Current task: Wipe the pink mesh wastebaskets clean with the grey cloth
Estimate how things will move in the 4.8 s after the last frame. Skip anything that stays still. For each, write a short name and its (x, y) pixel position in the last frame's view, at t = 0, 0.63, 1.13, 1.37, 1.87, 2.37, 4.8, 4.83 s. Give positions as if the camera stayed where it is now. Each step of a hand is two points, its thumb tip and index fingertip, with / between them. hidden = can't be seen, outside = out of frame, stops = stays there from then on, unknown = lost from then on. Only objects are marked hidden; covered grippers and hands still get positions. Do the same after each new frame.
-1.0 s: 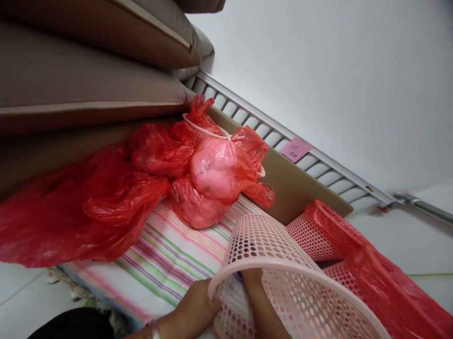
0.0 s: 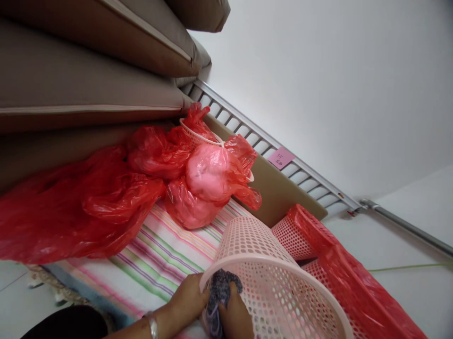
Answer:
grey cloth: (224, 275) (225, 273) (226, 272) (225, 280) (221, 291) (224, 275) stops

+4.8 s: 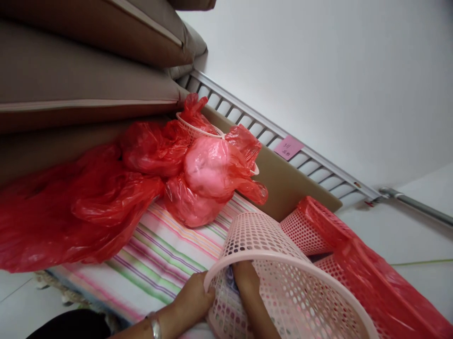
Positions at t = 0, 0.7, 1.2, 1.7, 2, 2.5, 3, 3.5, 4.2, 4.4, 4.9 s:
grey cloth: (230, 276) (228, 283) (234, 268) (232, 278) (230, 286) (230, 285) (235, 272) (230, 283) (235, 279) (236, 273) (236, 280)
left hand: (213, 288)/(223, 288) (212, 289)/(221, 288) (211, 289)/(222, 287) (212, 304)/(227, 299) (215, 301)/(227, 297) (212, 300)/(225, 299) (212, 298)/(225, 297) (210, 296)/(223, 293) (210, 296)/(222, 295) (210, 295)/(222, 294) (215, 312)/(229, 307)
right hand: (234, 264)/(239, 261) (232, 285)/(237, 269) (234, 250)/(238, 249) (234, 260)/(239, 256) (233, 285)/(238, 271) (233, 266)/(238, 262) (235, 253)/(239, 251) (235, 282)/(240, 270) (236, 263)/(241, 260) (237, 255)/(241, 253) (238, 263)/(243, 259)

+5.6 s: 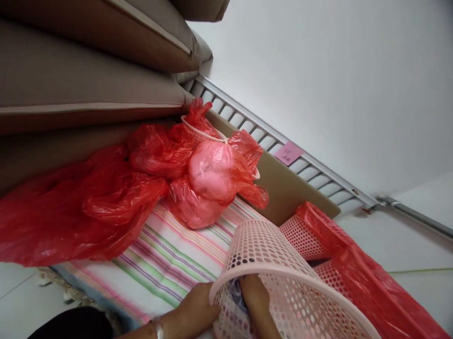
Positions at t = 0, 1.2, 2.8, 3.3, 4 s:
pink mesh wastebasket: (280, 287) (287, 302) (282, 292) (280, 282) (279, 285)
grey cloth: (236, 291) (233, 300) (227, 285) (236, 274) (228, 283)
left hand: (217, 309)/(233, 302) (218, 301)/(230, 298) (226, 286)/(224, 295) (225, 287)/(227, 292) (221, 282)/(226, 287)
right hand: (240, 273)/(245, 270) (238, 308)/(244, 290) (227, 285)/(234, 274) (233, 254)/(237, 252) (231, 273)/(236, 268)

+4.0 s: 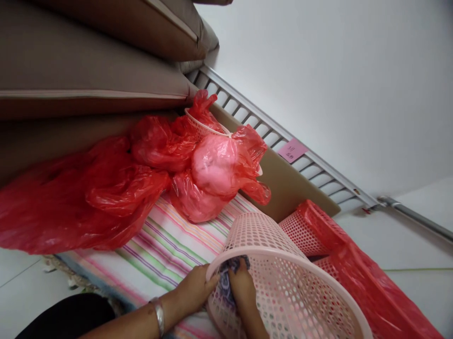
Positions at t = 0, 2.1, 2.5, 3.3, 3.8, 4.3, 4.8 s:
pink mesh wastebasket: (280, 280) hidden (281, 281) (283, 286) (281, 288) (274, 291) (262, 283)
grey cloth: (228, 275) (229, 273) (226, 275) (231, 277) (229, 276) (227, 282) (241, 287)
right hand: (231, 266)/(236, 261) (233, 261)/(238, 257) (231, 272)/(236, 260) (238, 288)/(237, 271) (231, 282)/(236, 269) (239, 294)/(233, 278) (250, 298)/(247, 286)

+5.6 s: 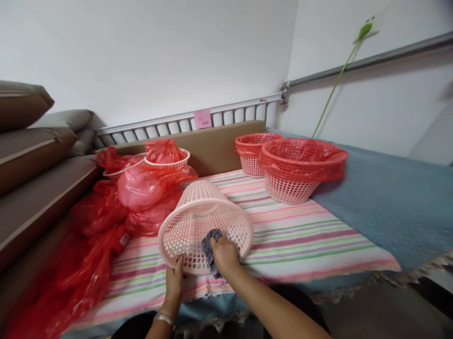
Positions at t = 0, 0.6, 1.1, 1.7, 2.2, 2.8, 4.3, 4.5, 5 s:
pink mesh wastebasket: (205, 229) (198, 232) (213, 228) (220, 227) (227, 223) (218, 226) (209, 231) (214, 231) (209, 237)
grey cloth: (210, 247) (201, 254) (208, 252) (237, 242) (226, 248) (218, 248) (241, 200) (242, 200) (237, 202)
left hand: (185, 254)/(187, 257) (188, 261)/(192, 269) (194, 255)/(200, 265) (204, 250)/(205, 268) (224, 257)/(222, 273) (193, 226)/(178, 211) (183, 234)/(176, 227) (191, 222)/(185, 209) (195, 214)/(193, 203)
right hand: (219, 245)/(216, 245) (209, 255)/(205, 251) (219, 258)/(214, 250) (245, 245)/(238, 243) (237, 256)/(232, 246) (228, 256)/(222, 247) (243, 203)/(244, 194) (244, 206)/(244, 195) (236, 205)/(237, 195)

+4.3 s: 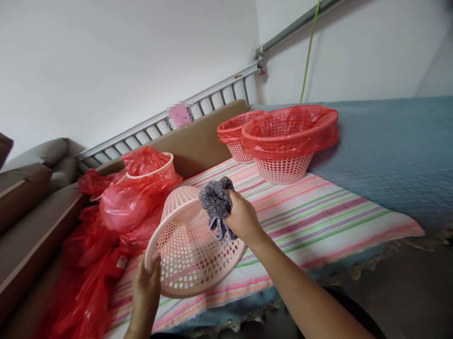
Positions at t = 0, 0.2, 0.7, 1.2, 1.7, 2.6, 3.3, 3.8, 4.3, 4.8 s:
pink mesh wastebasket: (194, 242) (195, 243) (187, 254) (184, 238) (188, 235) (187, 228) (169, 244) (183, 229) (170, 242) (182, 241)
grey cloth: (217, 202) (217, 202) (212, 205) (220, 201) (206, 204) (218, 205) (212, 218) (213, 205) (212, 216) (214, 207)
left hand: (161, 255)/(156, 247) (165, 241)/(160, 226) (165, 232)/(165, 218) (152, 242)/(148, 227) (174, 210)/(178, 200) (163, 223)/(160, 210) (150, 231)/(150, 219) (170, 216)/(171, 203) (149, 231)/(148, 218) (166, 218)/(170, 206)
right hand: (219, 205)/(219, 194) (219, 208)/(219, 195) (212, 209)/(212, 196) (220, 206)/(219, 193) (213, 209)/(211, 197) (223, 207)/(222, 197) (211, 220)/(211, 207) (218, 210)/(216, 198) (212, 218)/(212, 206) (218, 212)/(217, 202)

